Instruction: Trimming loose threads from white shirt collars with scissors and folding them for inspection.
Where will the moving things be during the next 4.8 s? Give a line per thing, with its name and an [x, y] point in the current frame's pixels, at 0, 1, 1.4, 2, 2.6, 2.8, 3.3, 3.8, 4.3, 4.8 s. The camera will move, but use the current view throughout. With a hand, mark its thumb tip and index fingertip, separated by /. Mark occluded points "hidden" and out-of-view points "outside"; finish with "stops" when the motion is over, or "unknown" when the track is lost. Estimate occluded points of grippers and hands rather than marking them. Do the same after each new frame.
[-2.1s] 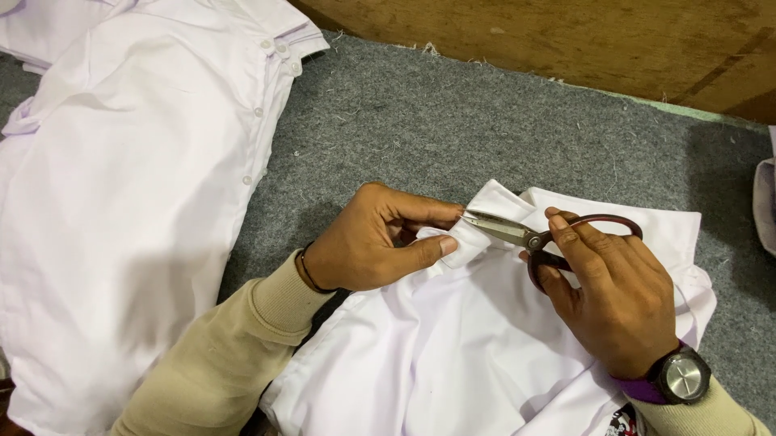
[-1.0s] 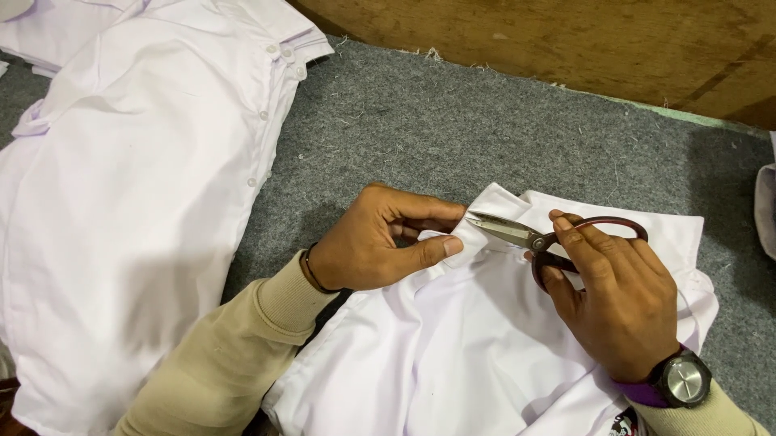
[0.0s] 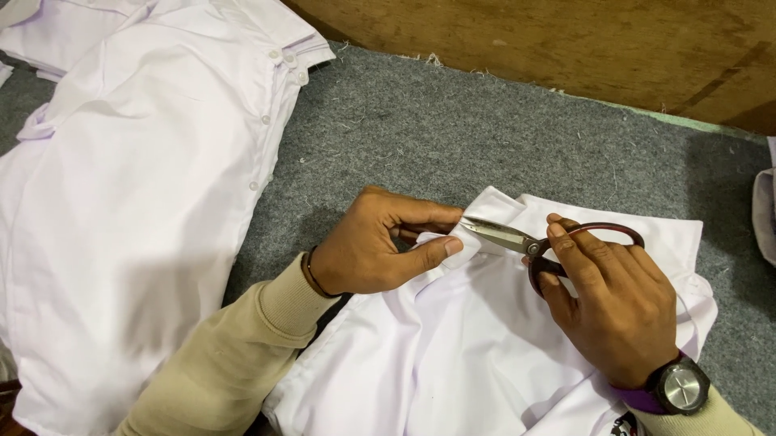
left hand: [458, 248]/[473, 215] [468, 254]/[483, 237] [467, 255]/[483, 233] [466, 256]/[477, 237] [466, 256]/[474, 239] [465, 255]/[474, 239] [464, 252]/[480, 226] [466, 250]/[477, 237] [462, 248]/[476, 216] [465, 255]/[480, 232]

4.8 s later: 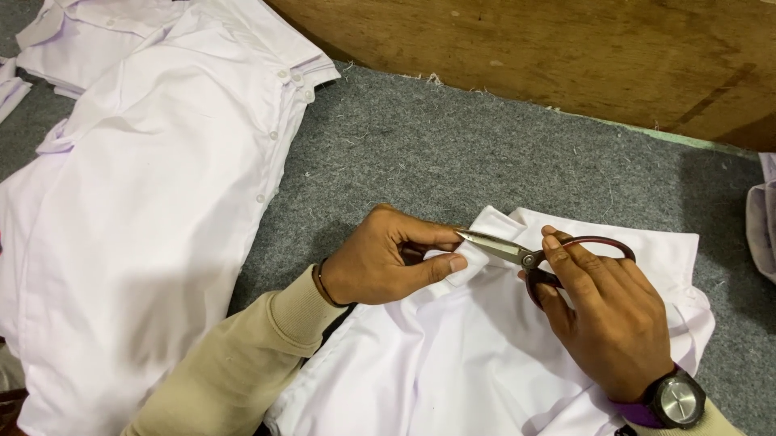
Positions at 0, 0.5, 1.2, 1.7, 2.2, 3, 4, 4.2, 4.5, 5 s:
red-handled scissors: [535, 259] [542, 258] [673, 201] stops
white collared shirt: [479, 346] [478, 340] [490, 338] [492, 340] [487, 343] [482, 339] [503, 366] [516, 366] [519, 362] [513, 351]
left hand: [463, 267]/[478, 245] [441, 234]/[448, 180] [421, 213]/[428, 164] [468, 297]/[487, 233] [450, 309]/[473, 223] [461, 300]/[469, 212] [477, 298]/[489, 228] [468, 302]/[487, 242] [449, 335]/[460, 318] [459, 284]/[460, 288]
right hand: [541, 276]/[549, 241] [535, 280]/[552, 239] [663, 226]/[687, 192] [561, 272]/[562, 225] [537, 305]/[556, 239] [500, 337]/[502, 253] [531, 293]/[551, 213] [557, 261]/[569, 258] [581, 254]/[598, 248] [593, 249]/[611, 240]

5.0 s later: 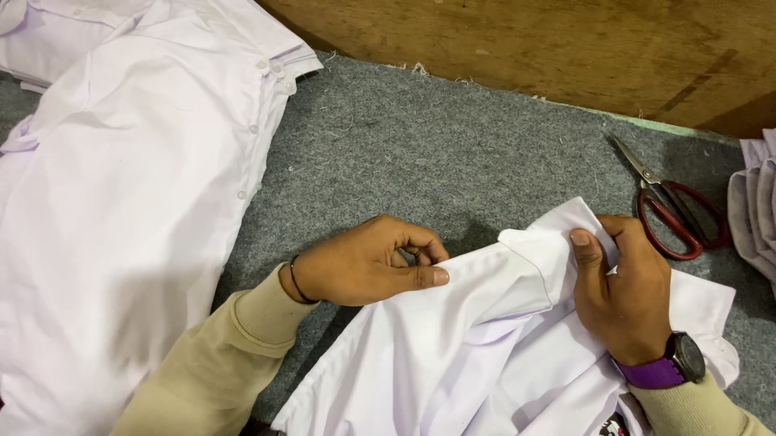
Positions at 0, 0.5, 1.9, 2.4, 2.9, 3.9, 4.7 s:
left hand: [446, 277]/[447, 280] [432, 290]/[450, 259] [434, 262]/[452, 250] [448, 263]/[452, 256] [444, 260]/[445, 260] [430, 297]/[449, 259] [416, 297]/[453, 242]

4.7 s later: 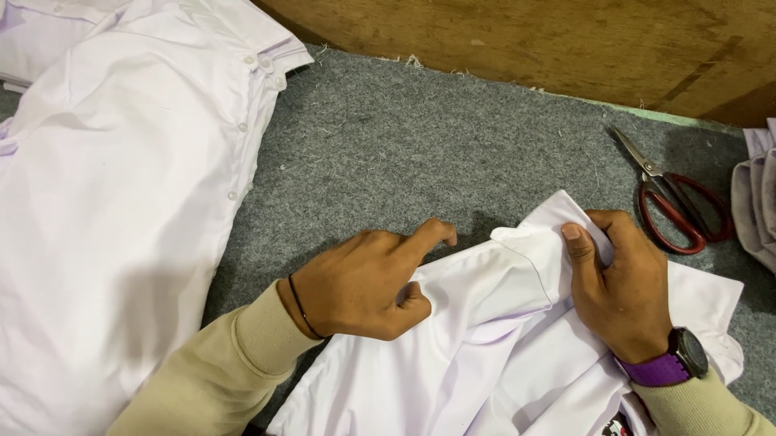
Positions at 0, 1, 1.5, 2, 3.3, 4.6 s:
left hand: [412, 298]/[449, 241] [420, 280]/[444, 256] [426, 269]/[433, 250] [431, 261]/[425, 248] [404, 281]/[428, 252] [430, 291]/[425, 297]

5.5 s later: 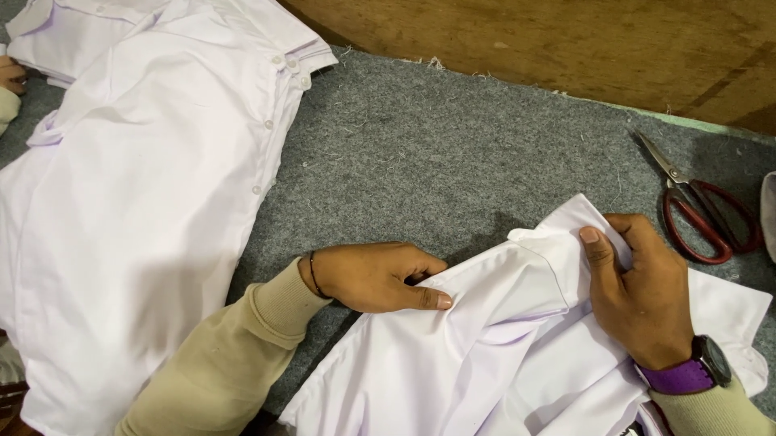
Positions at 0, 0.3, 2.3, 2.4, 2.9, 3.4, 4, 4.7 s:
white collared shirt: [515, 342] [514, 341] [523, 369] [511, 366] [490, 369] [499, 354] [508, 357] [510, 358]
left hand: [449, 303]/[434, 309] [449, 303]/[440, 309] [347, 203]/[351, 200] [343, 205]/[344, 194] [503, 248]/[511, 223] [509, 274]/[508, 233] [581, 276]/[586, 260] [578, 276]/[589, 262]
right hand: [589, 233]/[602, 228] [590, 234]/[603, 229] outside outside [575, 243]/[562, 224] [597, 283]/[587, 256] [634, 293]/[624, 272] [621, 279]/[631, 282]

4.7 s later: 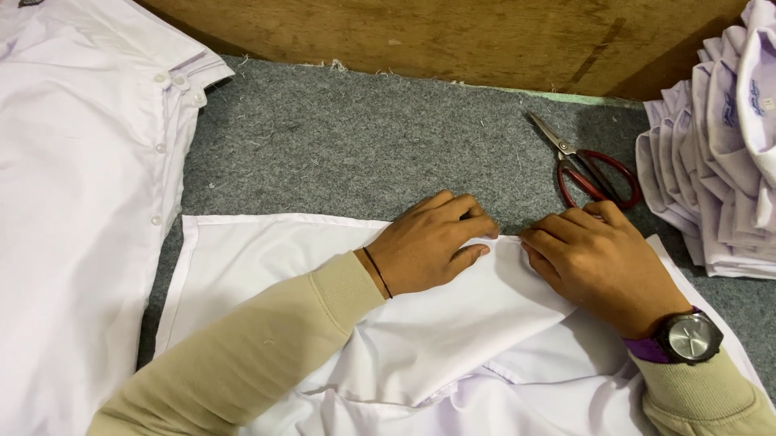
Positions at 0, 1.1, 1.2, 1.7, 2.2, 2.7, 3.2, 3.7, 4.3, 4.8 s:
left hand: [486, 250]/[495, 236] [524, 246]/[524, 235] [529, 246]/[522, 242] [523, 229]/[517, 238] [513, 234]/[510, 243] [505, 242]/[506, 240] [503, 238]/[507, 242] [523, 246]/[528, 230] [537, 252]/[531, 245] [531, 240]/[523, 245]
right hand: [524, 247]/[534, 247] [544, 260]/[543, 247] [543, 256]/[545, 242] [552, 244]/[557, 242] [562, 251]/[555, 251] [568, 260]/[554, 248] [585, 259]/[579, 253] [589, 265]/[580, 247] [563, 259]/[561, 253] [572, 249]/[574, 258]

